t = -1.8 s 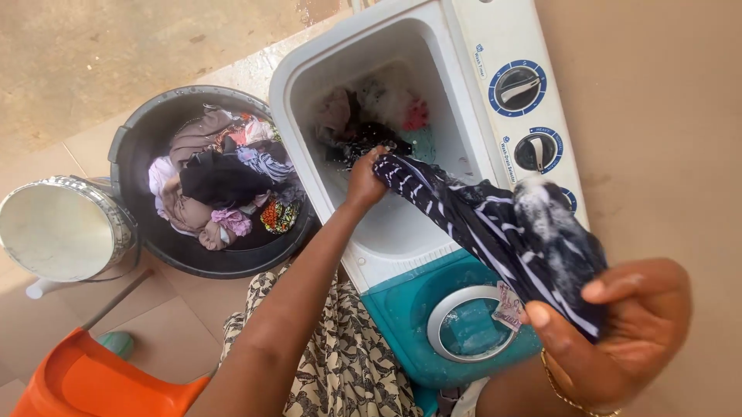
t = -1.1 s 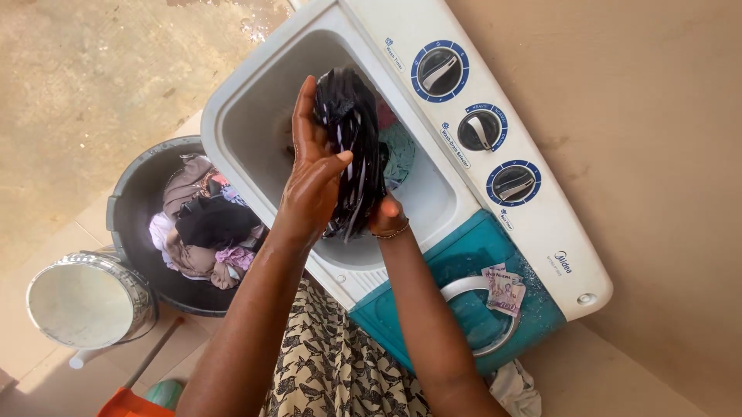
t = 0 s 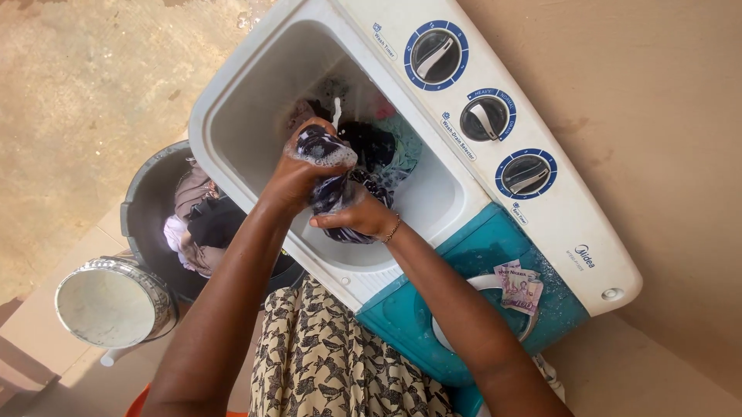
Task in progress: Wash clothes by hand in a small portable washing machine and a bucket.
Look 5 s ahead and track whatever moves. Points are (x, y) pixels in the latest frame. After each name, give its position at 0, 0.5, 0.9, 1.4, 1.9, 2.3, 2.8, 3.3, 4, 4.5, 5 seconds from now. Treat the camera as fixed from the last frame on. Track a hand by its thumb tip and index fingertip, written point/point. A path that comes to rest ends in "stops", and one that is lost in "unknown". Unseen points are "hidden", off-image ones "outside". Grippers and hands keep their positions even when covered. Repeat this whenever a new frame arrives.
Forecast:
navy garment with white stripes: (334, 180) (333, 156) (416, 203) (454, 145) (342, 123) (317, 103) (308, 120) (332, 139) (350, 165) (346, 169) (333, 146)
left hand: (349, 166)/(331, 137) (358, 166)/(319, 138) (369, 183)/(336, 166) (398, 214)/(395, 189) (374, 209)/(381, 179) (363, 133)/(343, 131) (281, 157)/(308, 137) (302, 172)/(316, 164) (298, 205)/(325, 175) (327, 239)/(333, 225) (353, 226)/(341, 204)
right hand: (317, 221)/(313, 192) (325, 185)/(331, 175) (360, 230)/(368, 201) (392, 225)/(385, 193) (369, 236)/(341, 161) (318, 205)/(320, 154) (307, 182)/(319, 159) (320, 165)/(321, 133) (361, 169)/(333, 100) (340, 200)/(327, 163) (318, 180)/(314, 153)

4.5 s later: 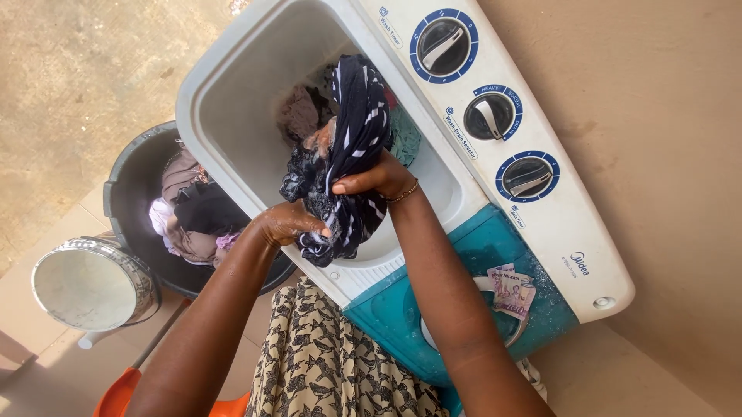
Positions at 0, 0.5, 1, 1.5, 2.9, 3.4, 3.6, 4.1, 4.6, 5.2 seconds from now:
navy garment with white stripes: (345, 156) (332, 132) (358, 112) (322, 151) (209, 195) stops
small dark navy cloth: hidden hidden hidden hidden (379, 146) (361, 142) (337, 148) (343, 119) (385, 167) (366, 195)
left hand: (324, 228)/(330, 213) (351, 216)/(340, 193) (379, 191)/(328, 159) (343, 231)/(303, 181) (291, 115)/(295, 88) (296, 127)/(303, 98) (312, 145)/(307, 113) (264, 146)/(263, 131) (346, 216)/(334, 201) (310, 241)/(252, 141)
right hand: (340, 189)/(328, 150) (317, 167)/(314, 138) (330, 150)/(337, 134) (269, 272)/(253, 212) (379, 162)/(380, 148) (355, 153)/(357, 152) (349, 136)/(344, 136) (393, 148)/(408, 115) (363, 309)/(381, 148) (400, 236)/(382, 175)

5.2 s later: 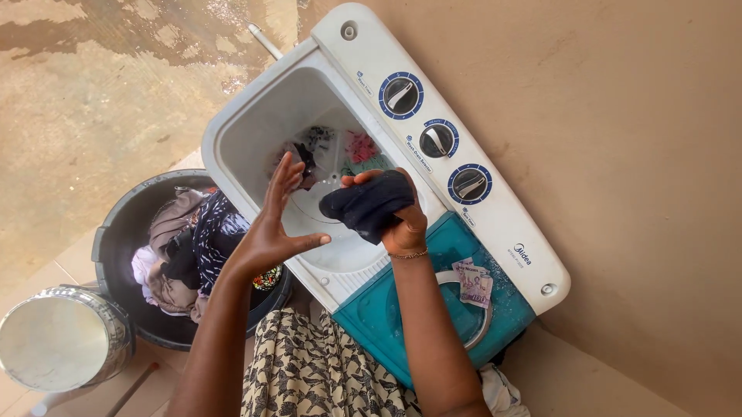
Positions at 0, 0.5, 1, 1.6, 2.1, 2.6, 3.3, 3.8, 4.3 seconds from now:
small dark navy cloth: (369, 203) (348, 204) (323, 241) (323, 202) (298, 189) hidden hidden hidden hidden
pale pink and black small garments: (296, 160) (296, 160) (296, 160) (296, 160) (296, 160) (296, 160) (305, 187) (310, 202) (310, 170)
left hand: (324, 237)/(291, 160) (314, 203)/(327, 175) (302, 211)/(325, 168) (344, 170)/(334, 166) (315, 171)/(300, 169) (220, 226)/(216, 216) (289, 192)/(281, 198) (288, 186)/(280, 195) (290, 183)/(286, 185)
right hand: (399, 207)/(387, 170) (329, 218)/(337, 195) (348, 263)/(303, 218) (307, 222)/(310, 217) (290, 220)/(302, 198) (277, 221)/(284, 222) (312, 194)/(312, 188) (324, 219)/(321, 210) (313, 185)/(324, 189)

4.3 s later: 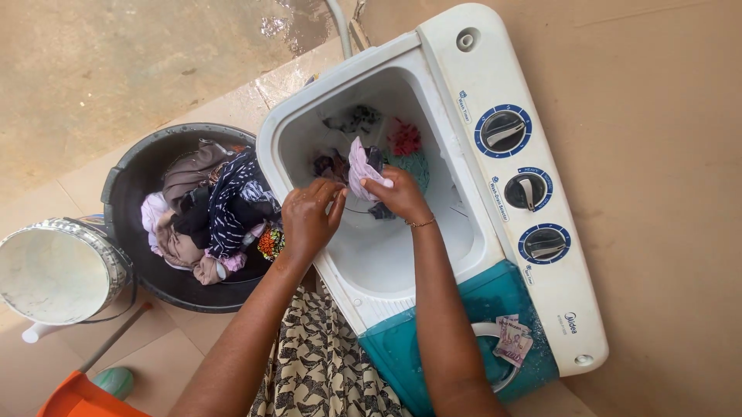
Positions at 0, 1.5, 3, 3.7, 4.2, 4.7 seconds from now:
pale pink and black small garments: (364, 169) (372, 251) (299, 251) (235, 222) stops
mint green garment: (412, 168) (412, 168) (412, 168) (412, 168) (412, 168) (377, 179)
left hand: (347, 191)/(341, 191) (355, 251)/(402, 201) (352, 218)/(330, 235) (318, 202)/(314, 200) (302, 192)/(305, 191) (302, 191)/(305, 188)
right hand: (363, 184)/(371, 187) (390, 277)/(357, 241) (308, 287)/(318, 249) (322, 148)/(320, 138) (356, 191)/(357, 182) (356, 207)/(359, 207)

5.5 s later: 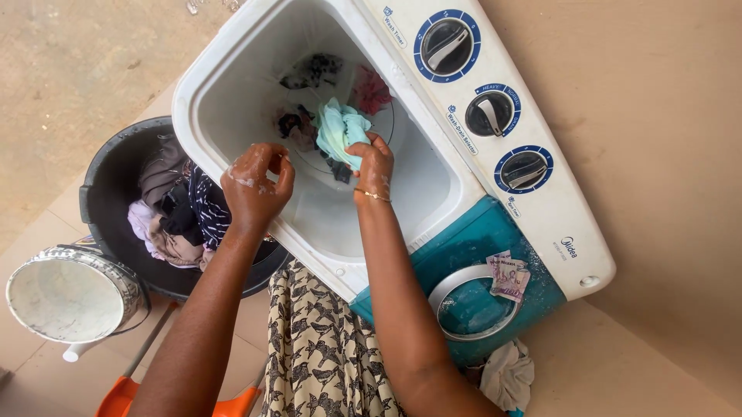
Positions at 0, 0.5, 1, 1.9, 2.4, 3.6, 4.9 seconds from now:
mint green garment: (342, 132) (338, 163) (387, 185) (371, 164) (379, 192) (313, 245) (268, 184)
left hand: (283, 160)/(282, 159) (292, 167)/(295, 156) (377, 225)/(335, 129) (381, 205)/(366, 151) (318, 179)/(338, 171) (281, 190)/(333, 128) (265, 107)/(296, 107)
right hand: (349, 148)/(356, 136) (365, 180)/(384, 178) (417, 219)/(449, 204) (330, 200)/(388, 132) (376, 197)/(387, 170) (331, 255)/(291, 234) (309, 205)/(298, 147)

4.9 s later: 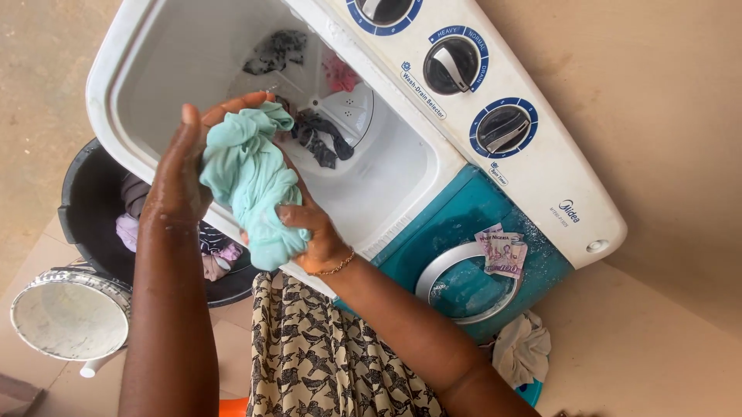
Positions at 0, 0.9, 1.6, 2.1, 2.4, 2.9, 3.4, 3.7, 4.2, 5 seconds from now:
mint green garment: (255, 180) (283, 174) (272, 173) (224, 188) stops
bunch of red-pink and dark small garments: (341, 73) (341, 73) (341, 73) (341, 73) (341, 73) hidden hidden hidden hidden (305, 128)
left hand: (205, 111)/(251, 99) (289, 138)/(276, 112) (280, 163)/(259, 141) (186, 171)/(193, 163) (303, 32)/(300, 17) (271, 20)/(271, 16) (253, 29)/(258, 15) (254, 33)/(262, 24) (257, 43)/(259, 37) (275, 39)/(269, 27)
right hand: (284, 213)/(263, 145) (287, 211)/(279, 181) (277, 215)/(270, 198) (238, 226)/(218, 222) (290, 134)/(288, 108) (295, 136)/(291, 119) (299, 156)/(299, 141) (320, 159)/(321, 146) (330, 172)/(333, 164) (320, 147)/(325, 145)

